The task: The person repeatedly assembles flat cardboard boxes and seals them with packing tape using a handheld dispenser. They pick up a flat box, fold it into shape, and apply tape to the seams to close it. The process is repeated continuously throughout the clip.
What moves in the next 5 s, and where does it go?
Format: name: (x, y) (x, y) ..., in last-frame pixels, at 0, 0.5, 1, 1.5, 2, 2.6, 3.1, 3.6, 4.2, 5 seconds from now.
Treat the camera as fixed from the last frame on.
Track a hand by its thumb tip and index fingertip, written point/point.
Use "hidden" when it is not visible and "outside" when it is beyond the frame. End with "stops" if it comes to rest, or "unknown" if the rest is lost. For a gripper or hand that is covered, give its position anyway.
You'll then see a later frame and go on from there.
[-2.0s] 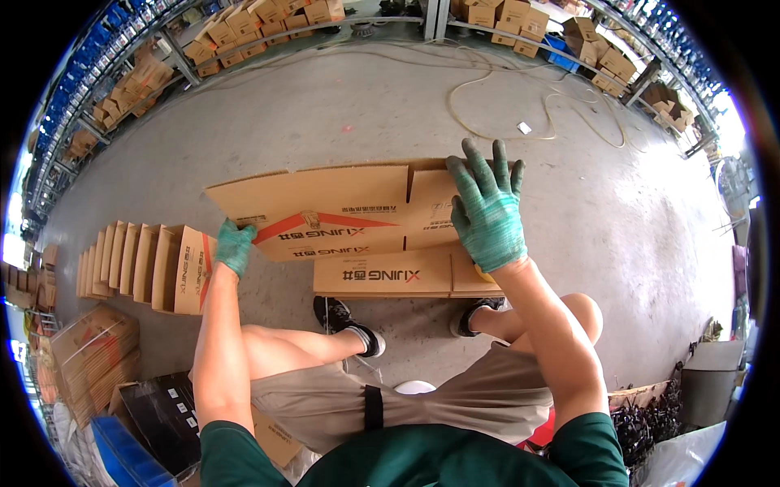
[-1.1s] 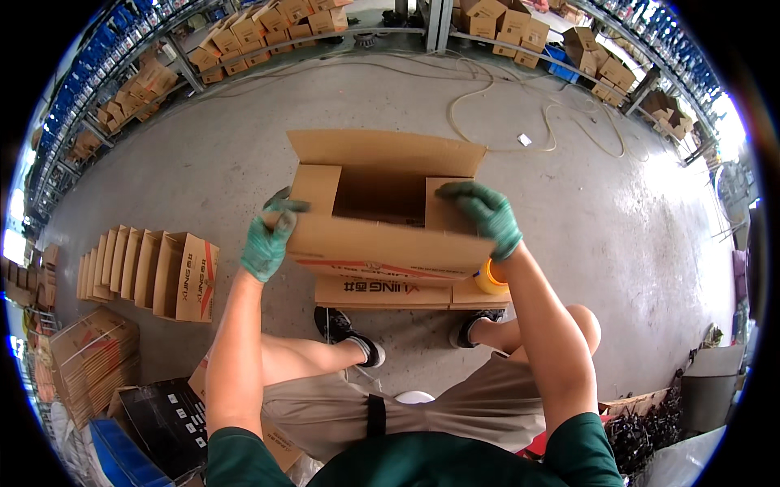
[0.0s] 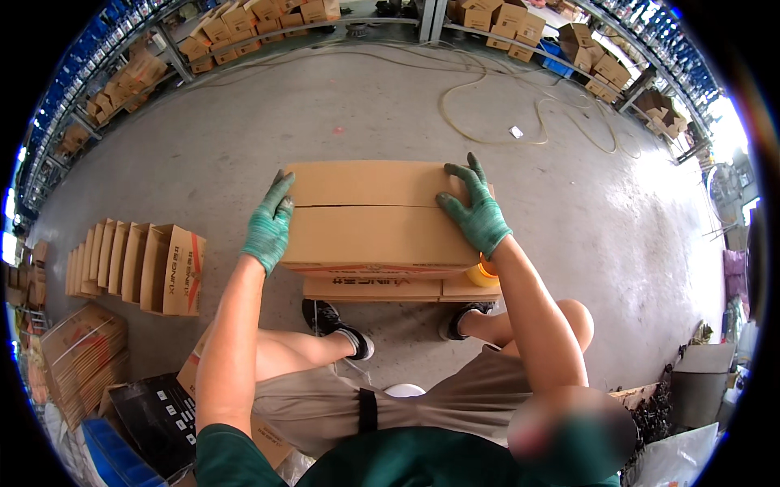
brown XIJING cardboard box: (379, 217) (382, 217) (379, 219) (370, 225) (347, 222) (376, 220) (367, 231) (387, 220) (382, 213) (389, 210)
blue and orange tape dispenser: (483, 272) (495, 243) (424, 175) (424, 196) (423, 195) (405, 197) (402, 196) (562, 211) (514, 225) (499, 274)
left hand: (290, 198)/(295, 176) (287, 197)/(293, 178) (289, 197)/(296, 179) (302, 186)/(295, 165) (386, 180)/(410, 194) (261, 201)/(269, 200) (332, 216)/(314, 167) (335, 246)/(337, 188) (477, 251)/(487, 218) (485, 247)/(466, 231)
right hand: (441, 198)/(449, 168) (464, 240)/(481, 226) (464, 144)/(447, 137) (461, 173)/(463, 187) (460, 171)/(461, 183) (431, 187)/(446, 185) (421, 187)/(434, 184) (574, 212)/(574, 203) (520, 241)/(508, 212) (483, 288)/(486, 278)

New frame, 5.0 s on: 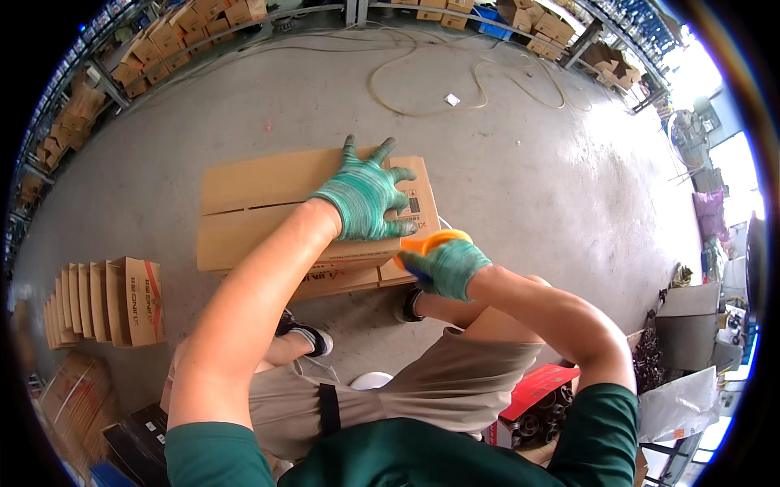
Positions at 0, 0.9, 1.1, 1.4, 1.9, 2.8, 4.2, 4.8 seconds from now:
brown XIJING cardboard box: (299, 207) (276, 230) (204, 192) (141, 263) (163, 287) (135, 302) (127, 300) (127, 300)
brown XIJING cardboard box: (353, 276) (353, 276) (353, 276) (353, 276) (353, 276) (353, 276) (321, 223) (257, 198)
blue and orange tape dispenser: (430, 251) (411, 230) (411, 230) (411, 230) (411, 230) (411, 230) (422, 211) (409, 244)
left hand: (406, 226)/(385, 212) (229, 193)/(222, 200) (124, 207)/(171, 194) (111, 265)/(157, 267) (173, 347)/(182, 343) (171, 334)/(166, 324) (240, 220)/(243, 215) (165, 249)/(161, 231)
right hand: (417, 268)/(421, 256) (401, 200)/(396, 209) (419, 203)/(424, 151) (353, 200)/(322, 146) (246, 232)/(219, 216) (367, 253)/(352, 245) (414, 239)/(402, 220) (386, 197)/(381, 159)

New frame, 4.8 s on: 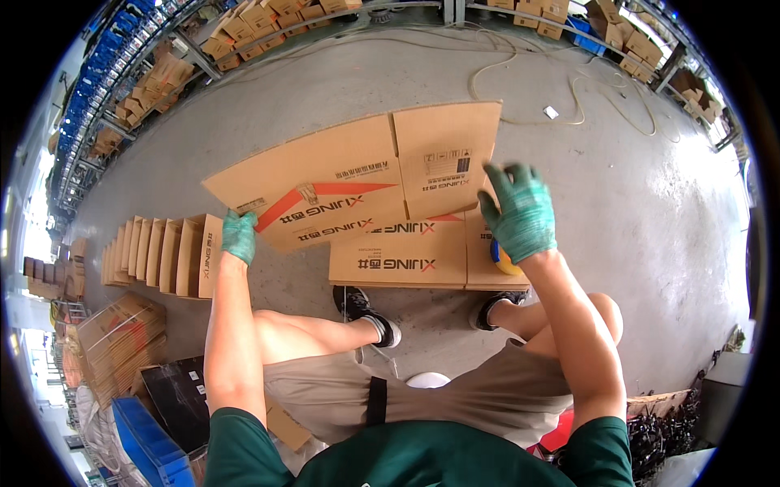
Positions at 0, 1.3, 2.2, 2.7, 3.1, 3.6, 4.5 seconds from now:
brown XIJING cardboard box: (360, 180) (397, 182) (398, 200) (403, 203) (404, 205) (395, 207) (389, 213)
blue and orange tape dispenser: (503, 256) (503, 256) (503, 256) (524, 223) (464, 141) (455, 177) (438, 179)
left hand: (253, 215)/(252, 197) (311, 196)/(306, 178) (313, 179)/(314, 158) (314, 181)/(317, 162) (312, 183)/(315, 165) (316, 168)/(313, 148) (364, 168)/(375, 177)
right hand: (489, 202)/(489, 163) (488, 155)/(478, 135) (472, 184)/(476, 151) (499, 218)/(503, 222) (504, 116)/(485, 105) (480, 155)/(486, 174) (462, 174)/(473, 177)

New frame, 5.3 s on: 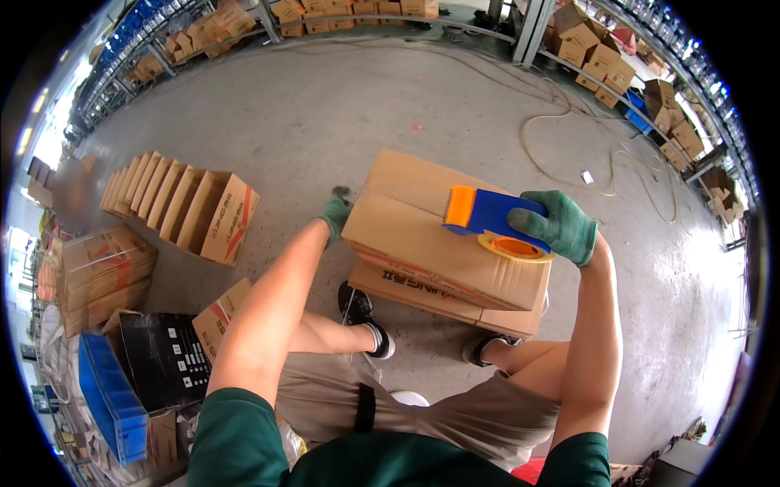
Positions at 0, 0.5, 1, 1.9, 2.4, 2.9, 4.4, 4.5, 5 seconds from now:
brown XIJING cardboard box: (436, 231) (455, 234) (465, 232) (472, 227) (450, 233) (342, 198) (221, 216) (219, 215) (233, 218)
blue and orange tape dispenser: (497, 224) (568, 251) (584, 281) (539, 266) stops
left hand: (358, 194)/(352, 185) (391, 182)/(406, 176) (398, 198)/(397, 176) (526, 245)/(543, 216) (381, 171)/(366, 169) (225, 138)/(278, 164) (241, 253)/(233, 243) (240, 252)/(233, 243) (343, 217)/(347, 206)
right hand: (506, 219)/(513, 218) (581, 246)/(582, 245) (587, 278)/(587, 266) (520, 273)/(520, 266) (544, 254)/(525, 259) (516, 251)/(522, 194) (482, 303)/(473, 287) (482, 301)/(473, 285) (524, 297)/(526, 268)

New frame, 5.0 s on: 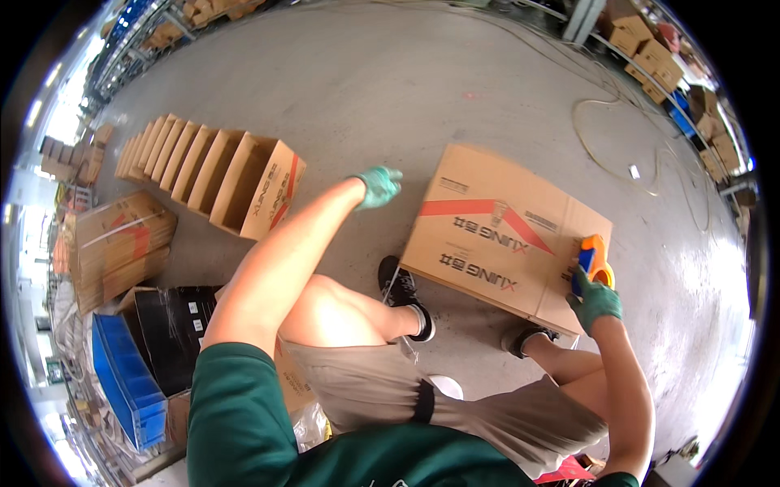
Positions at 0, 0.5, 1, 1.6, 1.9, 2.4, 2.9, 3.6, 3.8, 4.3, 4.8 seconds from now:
brown XIJING cardboard box: (509, 234) (505, 239) (482, 183) (490, 198) (502, 174) (524, 201) (510, 212) (513, 219) (518, 220) (514, 222) (522, 232)
blue and orange tape dispenser: (592, 267) (591, 266) (588, 282) (626, 328) (626, 328) (626, 328) (626, 328) (626, 328) (607, 287) (698, 272) (646, 270)
left hand: (396, 190)/(399, 177) (420, 204)/(414, 204) (364, 153)/(366, 134) (349, 164)/(353, 136) (364, 171)/(365, 143) (425, 174)/(435, 155) (444, 158)/(426, 111) (429, 157)/(433, 130) (431, 157)/(436, 131) (429, 157)/(433, 133) (480, 172)/(480, 170)
right hand: (577, 299)/(582, 268) (573, 288)/(571, 277) (570, 290)/(575, 276) (602, 236)/(621, 198) (618, 256)/(617, 250) (582, 244)/(570, 222) (596, 219)/(598, 198) (599, 243)/(598, 226) (561, 285)/(569, 274) (662, 212)/(647, 186) (625, 219)/(610, 228)

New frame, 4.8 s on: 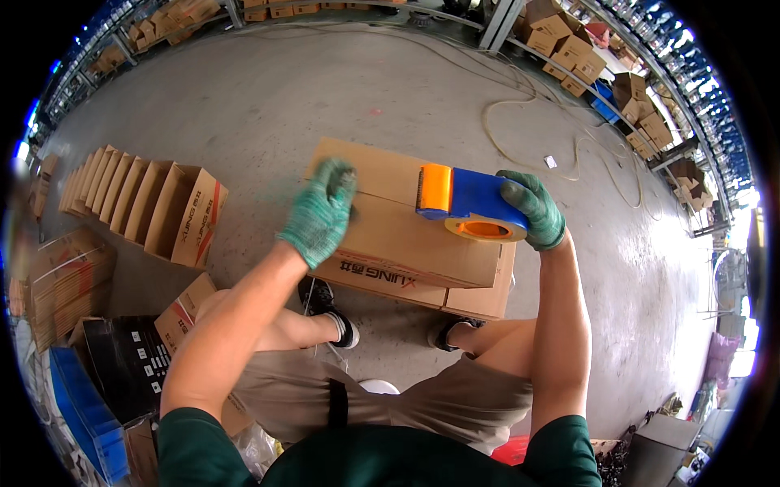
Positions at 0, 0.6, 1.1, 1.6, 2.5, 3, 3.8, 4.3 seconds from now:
brown XIJING cardboard box: (402, 217) (402, 217) (393, 217) (406, 222) (412, 213) (412, 214) (410, 215) (387, 152)
blue and orange tape dispenser: (472, 205) (472, 209) (458, 207) (475, 210) (531, 252) (535, 261) (489, 271) (489, 271)
left hand: (352, 171)/(355, 169) (345, 164)/(351, 175) (300, 185)/(306, 186) (357, 216)/(362, 160) (483, 264)/(506, 239) (505, 276)/(494, 254) (355, 179)/(323, 148) (211, 119)/(256, 133)
right hand: (502, 187)/(494, 201) (492, 198)/(492, 206) (479, 197)/(484, 205) (497, 201)/(496, 206) (529, 262)/(523, 241) (515, 293)/(512, 271) (501, 234)/(495, 236) (491, 249)/(494, 206)

